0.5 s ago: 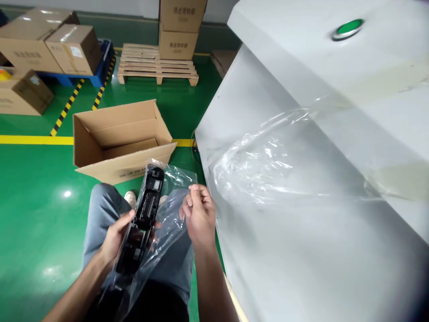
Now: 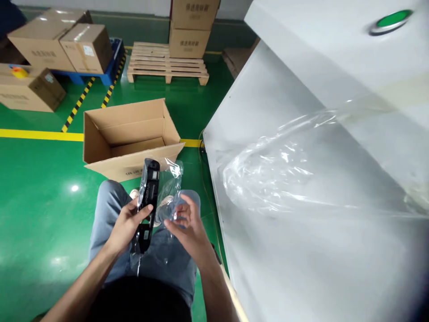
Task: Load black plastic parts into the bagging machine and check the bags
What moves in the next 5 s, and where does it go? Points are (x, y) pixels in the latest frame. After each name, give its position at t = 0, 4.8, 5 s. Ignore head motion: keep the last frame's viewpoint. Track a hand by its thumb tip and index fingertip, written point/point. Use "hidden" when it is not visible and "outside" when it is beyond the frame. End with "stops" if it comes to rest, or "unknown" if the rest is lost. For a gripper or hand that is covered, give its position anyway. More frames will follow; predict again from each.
long black plastic part: (147, 205) (151, 182) (134, 172)
clear plastic bag: (161, 197) (167, 184) (152, 177)
left hand: (154, 204)/(153, 203) (157, 185)/(153, 185) (141, 170)/(137, 171)
right hand: (167, 215)/(180, 194) (150, 214)/(144, 209) (161, 194)/(166, 197)

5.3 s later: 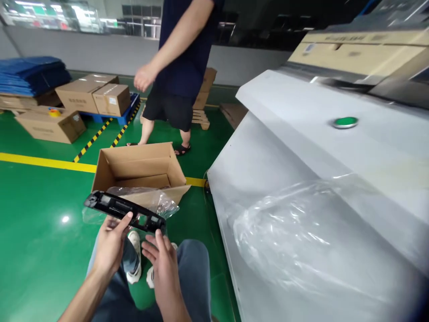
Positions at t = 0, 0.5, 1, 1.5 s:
long black plastic part: (126, 212) (140, 189) (138, 167) (145, 174)
clear plastic bag: (137, 204) (146, 182) (146, 170) (156, 172)
left hand: (132, 209)/(122, 219) (137, 180)/(135, 186) (142, 160)/(137, 163) (143, 167)/(139, 168)
right hand: (158, 228)/(155, 231) (163, 210)/(160, 210) (165, 174)/(161, 178) (171, 173)/(164, 179)

